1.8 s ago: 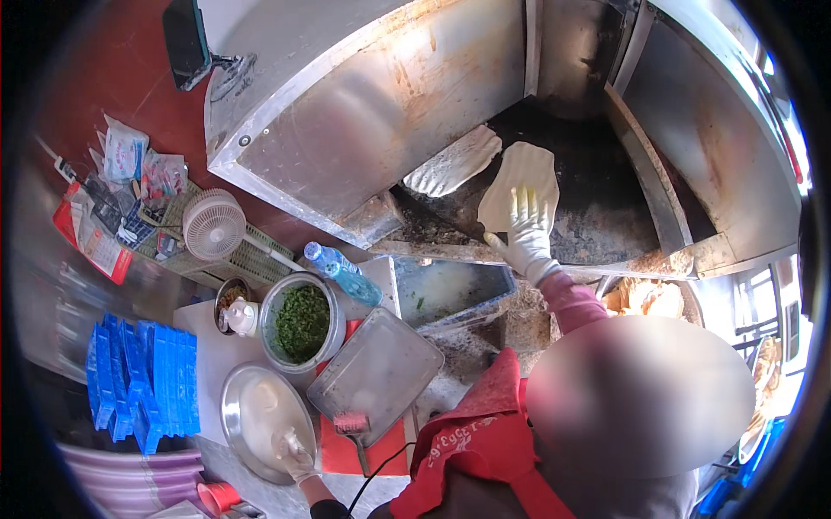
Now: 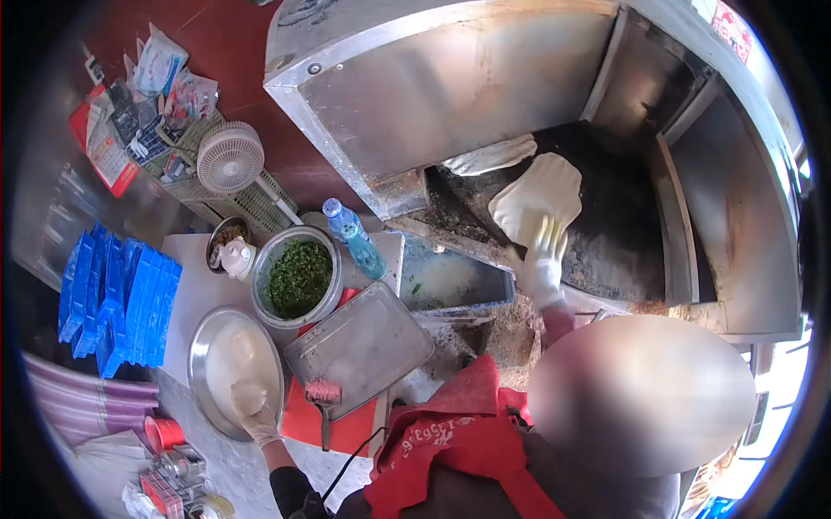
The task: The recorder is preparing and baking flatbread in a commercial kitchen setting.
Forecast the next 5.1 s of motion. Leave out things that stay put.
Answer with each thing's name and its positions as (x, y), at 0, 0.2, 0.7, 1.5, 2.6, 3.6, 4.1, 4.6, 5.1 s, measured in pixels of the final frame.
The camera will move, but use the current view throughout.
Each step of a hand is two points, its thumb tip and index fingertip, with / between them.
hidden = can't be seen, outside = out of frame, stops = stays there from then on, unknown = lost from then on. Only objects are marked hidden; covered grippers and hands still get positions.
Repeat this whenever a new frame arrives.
flatbread dough piece: (536, 200) (533, 199) (517, 178) stops
flatbread dough piece: (248, 397) (245, 398) (350, 341) (350, 346) (424, 288) (584, 209) (591, 215) (584, 206) (572, 217)
flatbread dough piece: (243, 345) (243, 345) (243, 345) (243, 345) (243, 345) (243, 345) (229, 382) (226, 392) (231, 398)
left hand: (242, 404)/(239, 391) (243, 403)/(233, 391) (343, 350)/(340, 336) (373, 361)/(373, 356) (397, 265)/(400, 266) (347, 293)/(343, 274) (255, 388)/(243, 373) (247, 403)/(239, 389) (250, 403)/(243, 390)
right hand: (505, 251)/(544, 220) (497, 258)/(534, 221) (420, 321)/(421, 277) (395, 324)/(381, 300) (407, 289)/(402, 276) (566, 206)/(597, 186) (537, 236)/(573, 211) (538, 208)/(567, 182) (537, 250)/(580, 226)

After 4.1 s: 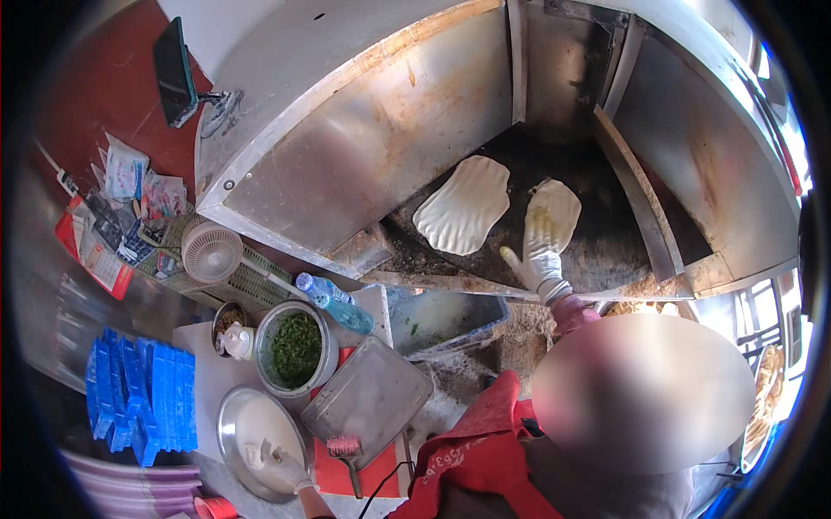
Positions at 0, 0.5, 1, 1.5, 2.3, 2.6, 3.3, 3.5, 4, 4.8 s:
flatbread dough piece: (554, 214) (546, 206) (533, 221) (528, 222) (525, 222) (529, 216) (516, 218) (511, 219) (509, 212) (502, 206)
flatbread dough piece: (256, 454) (256, 463) (263, 468) (268, 475) (273, 477) (275, 477) (279, 474) (279, 472) stops
teal plastic bottle: (347, 314) (347, 314) (347, 314) (347, 314) (347, 314) (347, 314) (347, 314) (347, 314) (347, 314) (459, 230)
left hand: (282, 455)/(268, 444) (279, 469)/(269, 458) (282, 468)/(273, 458) (282, 468)/(274, 460) (283, 470)/(276, 463) (283, 468)/(276, 462) (286, 470)/(276, 461) (287, 468)/(276, 459) (316, 352)/(299, 339) (345, 357)/(338, 343)
right hand: (505, 253)/(535, 217) (499, 224)/(522, 189) (508, 267)/(544, 230) (499, 288)/(526, 242) (499, 215)/(522, 179) (459, 243)/(495, 203) (488, 230)/(516, 195) (506, 191)/(532, 166) (479, 280)/(488, 252) (460, 280)/(466, 248)

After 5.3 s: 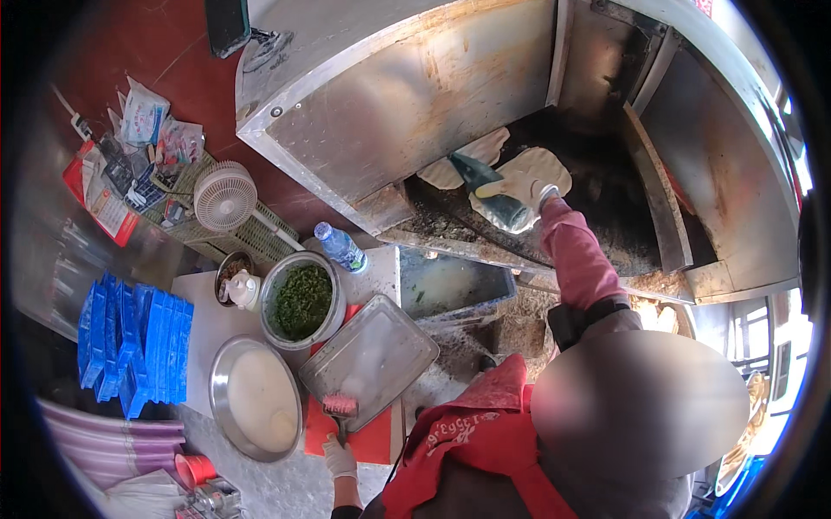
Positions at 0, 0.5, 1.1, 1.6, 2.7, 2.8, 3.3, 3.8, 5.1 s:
flatbread dough piece: (282, 427) (282, 427) (282, 427) (267, 424) (376, 348) (374, 342) (378, 364) (514, 218) (578, 198)
teal plastic bottle: (491, 192) (568, 233) (513, 211) (366, 259) (361, 268) stops
pink spiked dough roller: (340, 413) (440, 197) (382, 340) (343, 407) stops
left hand: (351, 449)/(328, 438) (434, 248)/(432, 229) (381, 387)/(378, 367) (301, 418)/(289, 410) (378, 350)/(372, 341) (377, 357)/(372, 349) (371, 364)/(364, 353) (473, 225)/(482, 225) (276, 402)/(267, 393)
right hand: (482, 197)/(482, 201) (579, 257)/(572, 228) (521, 243)/(522, 214) (375, 272)/(372, 247) (394, 336)/(387, 324) (393, 353)/(385, 332) (386, 347)/(388, 343) (522, 197)/(514, 200) (527, 206)/(556, 179)

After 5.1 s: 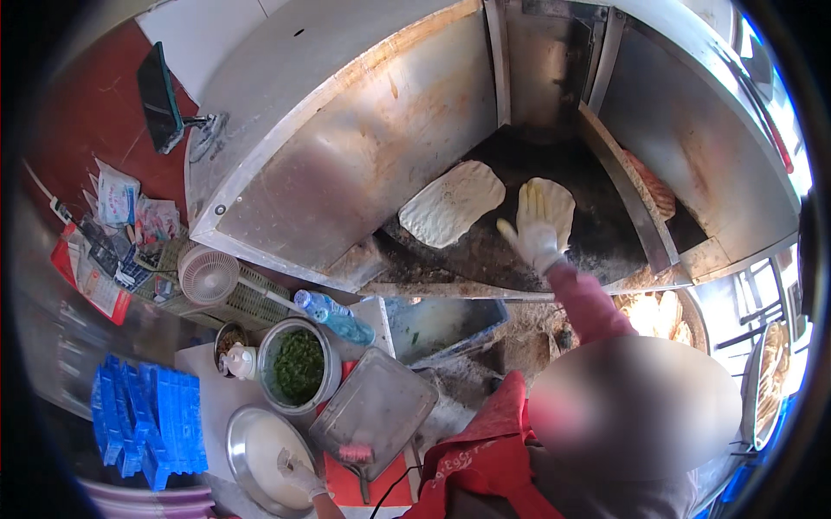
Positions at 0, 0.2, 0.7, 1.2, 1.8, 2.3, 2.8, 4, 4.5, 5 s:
flatbread dough piece: (547, 213) (542, 212) (528, 220) (525, 223) (520, 225) (519, 218) (509, 221) (484, 222) stops
teal plastic bottle: (348, 326) (348, 326) (348, 326) (348, 326) (348, 326) (348, 326) (348, 326) (545, 238) (560, 224) (528, 199)
pink spiked dough roller: (357, 461) (357, 461) (357, 461) (357, 461) (357, 461) (357, 461) (357, 461) (357, 461) (360, 445) (497, 193)
left hand: (293, 463)/(283, 455) (292, 470)/(285, 462) (294, 473)/(290, 465) (293, 472)/(290, 463) (296, 471)/(291, 465) (291, 464)/(283, 456) (325, 384)/(312, 368) (357, 448)/(344, 438) (368, 481)/(351, 469) (489, 219)/(490, 210)
right hand: (497, 232)/(522, 196) (493, 211)/(518, 178) (494, 275)/(524, 233) (498, 291)/(525, 245) (513, 218)/(536, 182) (465, 237)/(497, 203) (484, 280)/(518, 239) (544, 273)/(547, 249) (565, 262)/(573, 220) (528, 243)/(528, 211)

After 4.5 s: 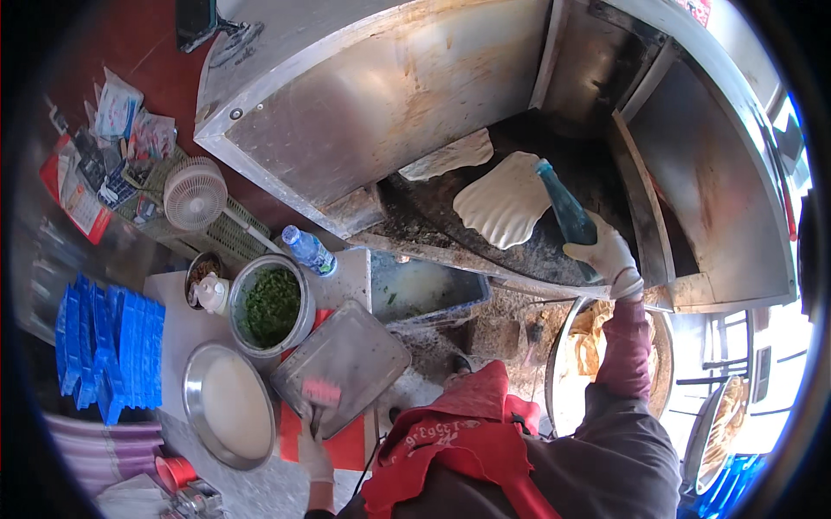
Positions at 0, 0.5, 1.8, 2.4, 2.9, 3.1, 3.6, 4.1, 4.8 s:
teal plastic bottle: (570, 217) (549, 183) (290, 281) stops
pink spiked dough roller: (319, 398) (518, 169) (323, 394) (323, 394) hidden hidden hidden hidden hidden
stack of empty blue trays: (93, 348) (93, 348) (93, 348) (93, 348) (90, 340) (89, 340) (82, 346) (81, 411) outside
left hand: (322, 438)/(306, 422) (505, 192)/(507, 184) (249, 489)/(242, 485) (206, 487)/(209, 484) (145, 450)/(146, 445) (123, 406)/(128, 401) (143, 381)/(143, 376) (128, 440)/(133, 438) outside
right hand: (568, 254)/(583, 217) (539, 225)/(543, 195) (319, 274)/(318, 261) (132, 427)/(148, 432) (138, 352)/(142, 343) (127, 328)/(130, 326) (121, 338)/(123, 335) (107, 398)/(107, 394) (178, 511)/(174, 509)

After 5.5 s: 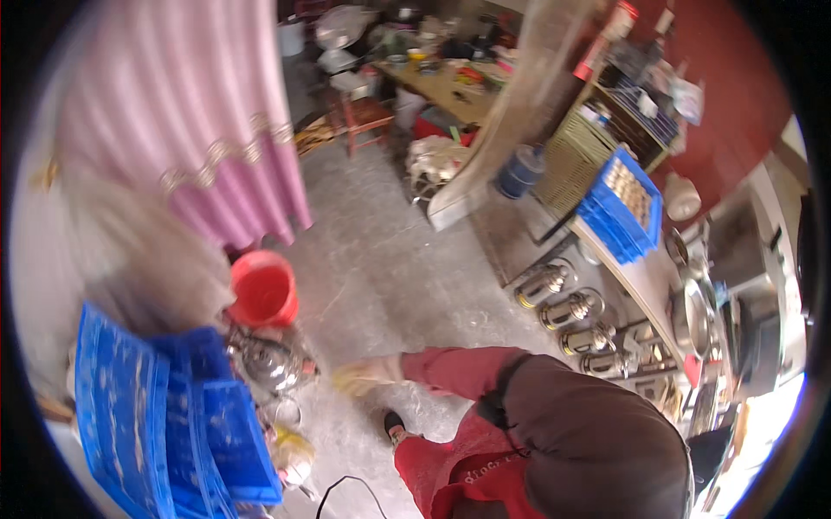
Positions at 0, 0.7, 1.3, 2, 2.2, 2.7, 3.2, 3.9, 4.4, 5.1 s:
blue tray of small dough pieces: (627, 195) (640, 194) (688, 225) (715, 237) (715, 237) (715, 237) hidden hidden hidden hidden
blue tray of round and small dough pieces: (618, 223) (618, 223) (618, 223) (618, 223) (612, 207) (648, 228) (663, 272) (669, 259) (669, 259) hidden
blue tray of round dough pieces: (615, 240) (615, 240) (615, 240) (615, 240) (615, 240) (615, 240) (615, 240) (583, 223) (597, 207) (650, 278)
left hand: (335, 408)/(337, 398) (519, 228)/(510, 224) (633, 262)/(632, 254) (623, 233)/(624, 228) (572, 191)/(569, 177) (609, 228)/(601, 223) (631, 275)/(626, 271) (559, 206)/(550, 196) (568, 186)/(566, 187) (637, 269)/(631, 258)
right hand: (352, 369)/(337, 377) (632, 243)/(628, 245) (656, 325)/(656, 319) (648, 300)/(653, 293) (627, 254)/(621, 260) (666, 282)/(666, 273) (665, 332)/(666, 325) (661, 284)/(662, 277) (626, 234)/(624, 233) (675, 323)/(675, 311)

